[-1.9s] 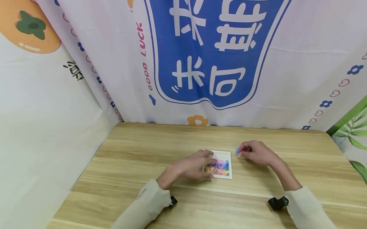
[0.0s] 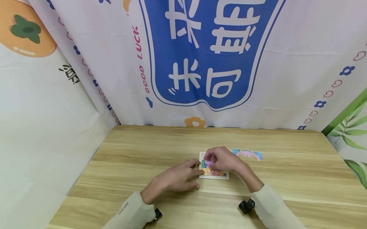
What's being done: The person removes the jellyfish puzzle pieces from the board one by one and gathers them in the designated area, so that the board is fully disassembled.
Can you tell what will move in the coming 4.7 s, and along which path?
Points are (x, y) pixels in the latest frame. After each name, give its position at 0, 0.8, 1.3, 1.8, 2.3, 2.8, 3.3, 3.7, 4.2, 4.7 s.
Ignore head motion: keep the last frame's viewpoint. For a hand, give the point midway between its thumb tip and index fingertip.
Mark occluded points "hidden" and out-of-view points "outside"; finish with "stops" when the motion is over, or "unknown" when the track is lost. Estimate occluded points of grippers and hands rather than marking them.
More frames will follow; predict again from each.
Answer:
green and purple puzzle piece: (205, 164) (205, 163) (205, 163) (214, 162) (223, 159) (231, 158) (237, 157) (238, 159) stops
right hand: (203, 164) (203, 164) (201, 160) (209, 159) (218, 156) (226, 155) (231, 153) (233, 156) (232, 158) (233, 161)

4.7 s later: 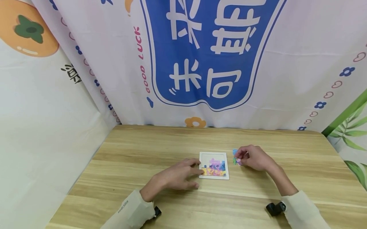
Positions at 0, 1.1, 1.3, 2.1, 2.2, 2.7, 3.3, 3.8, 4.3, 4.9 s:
right hand: (233, 161) (229, 159) (226, 160) (215, 161) (214, 161) (210, 163) (209, 163) (209, 162) (209, 159) (215, 158)

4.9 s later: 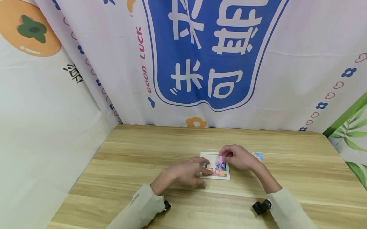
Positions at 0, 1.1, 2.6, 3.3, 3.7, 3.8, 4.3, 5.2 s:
pink and purple puzzle piece: (220, 161) (240, 161) (250, 164) (248, 164) (248, 163) (248, 163) (248, 165) hidden
right hand: (216, 158) (235, 157) (244, 159) (244, 162) (244, 162) (244, 162) (241, 162) (230, 164)

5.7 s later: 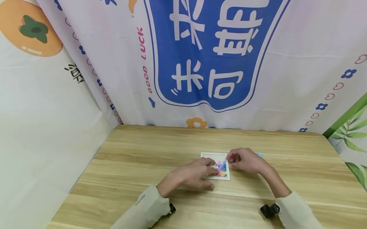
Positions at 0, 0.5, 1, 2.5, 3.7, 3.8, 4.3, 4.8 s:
blue and pink puzzle piece: (222, 165) (222, 165) (222, 165) (224, 162) (243, 163) (244, 163) (251, 164) (260, 165)
right hand: (223, 163) (219, 163) (218, 165) (219, 159) (235, 160) (236, 160) (245, 161) (254, 161)

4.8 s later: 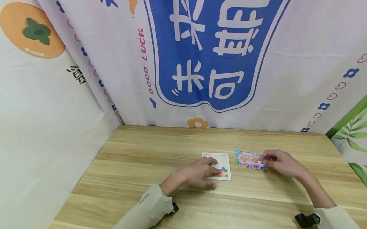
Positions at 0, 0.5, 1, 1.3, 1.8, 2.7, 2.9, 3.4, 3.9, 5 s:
right hand: (255, 162) (257, 163) (256, 163) (257, 165) (258, 165) (243, 162) (237, 162) (228, 162) (219, 165) (206, 168)

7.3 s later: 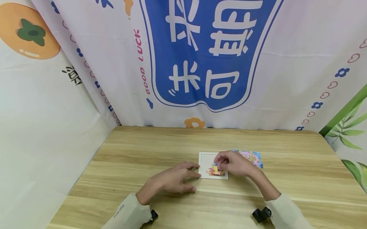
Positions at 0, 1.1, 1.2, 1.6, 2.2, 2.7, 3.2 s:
yellow corner puzzle piece: (216, 169) (228, 171) (229, 171) (232, 170) (238, 171) stops
right hand: (211, 165) (223, 166) (224, 166) (227, 166) (232, 167) stops

